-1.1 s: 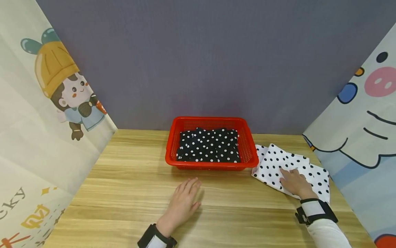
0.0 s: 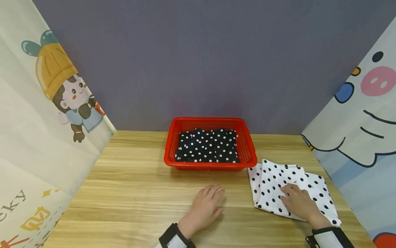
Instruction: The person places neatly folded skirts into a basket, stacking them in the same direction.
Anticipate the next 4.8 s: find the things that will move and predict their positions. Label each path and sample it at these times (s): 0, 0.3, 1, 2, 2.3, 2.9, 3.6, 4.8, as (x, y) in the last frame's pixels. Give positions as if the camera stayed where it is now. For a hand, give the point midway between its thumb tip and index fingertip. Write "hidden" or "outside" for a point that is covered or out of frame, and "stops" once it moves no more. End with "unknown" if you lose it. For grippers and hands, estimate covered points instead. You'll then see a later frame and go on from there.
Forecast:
folded white polka-dot skirt: (291, 191) (290, 195) (279, 204) (263, 203) (258, 204) (242, 205) (225, 203) (210, 201)
left hand: (225, 201) (235, 207) (250, 218) (240, 221) (235, 221) (218, 219) (200, 216) (184, 214)
right hand: (285, 196) (284, 201) (273, 212) (259, 210) (265, 205) (270, 205) (254, 207) (237, 203)

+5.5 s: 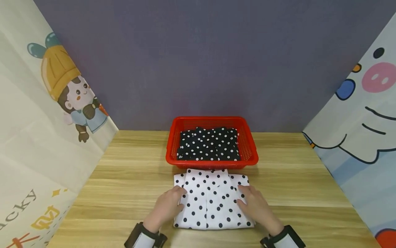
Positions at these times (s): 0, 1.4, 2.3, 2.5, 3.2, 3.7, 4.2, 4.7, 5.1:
folded white polka-dot skirt: (212, 199) (212, 199) (212, 201) (212, 201) (211, 205) (211, 205) (211, 193) (212, 177) (213, 165)
left hand: (186, 202) (182, 196) (183, 197) (183, 197) (181, 200) (180, 202) (179, 191) (182, 175) (184, 162)
right hand: (240, 195) (245, 193) (242, 193) (243, 193) (244, 196) (245, 197) (246, 188) (244, 172) (244, 159)

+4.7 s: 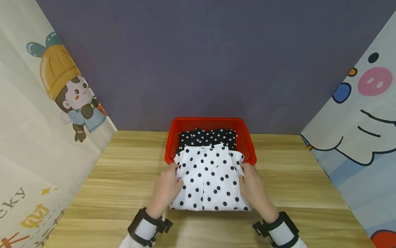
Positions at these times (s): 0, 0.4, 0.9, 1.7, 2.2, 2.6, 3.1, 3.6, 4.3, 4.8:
folded white polka-dot skirt: (210, 178) (211, 166) (214, 154) (208, 150) (205, 148) (206, 148) (207, 150) stops
left hand: (180, 175) (182, 162) (187, 149) (180, 144) (178, 142) (180, 140) (183, 142) (184, 142) (187, 143) (185, 146)
right hand: (242, 173) (242, 160) (244, 147) (237, 144) (236, 143) (236, 141) (236, 142) (236, 143) (235, 144) (232, 152)

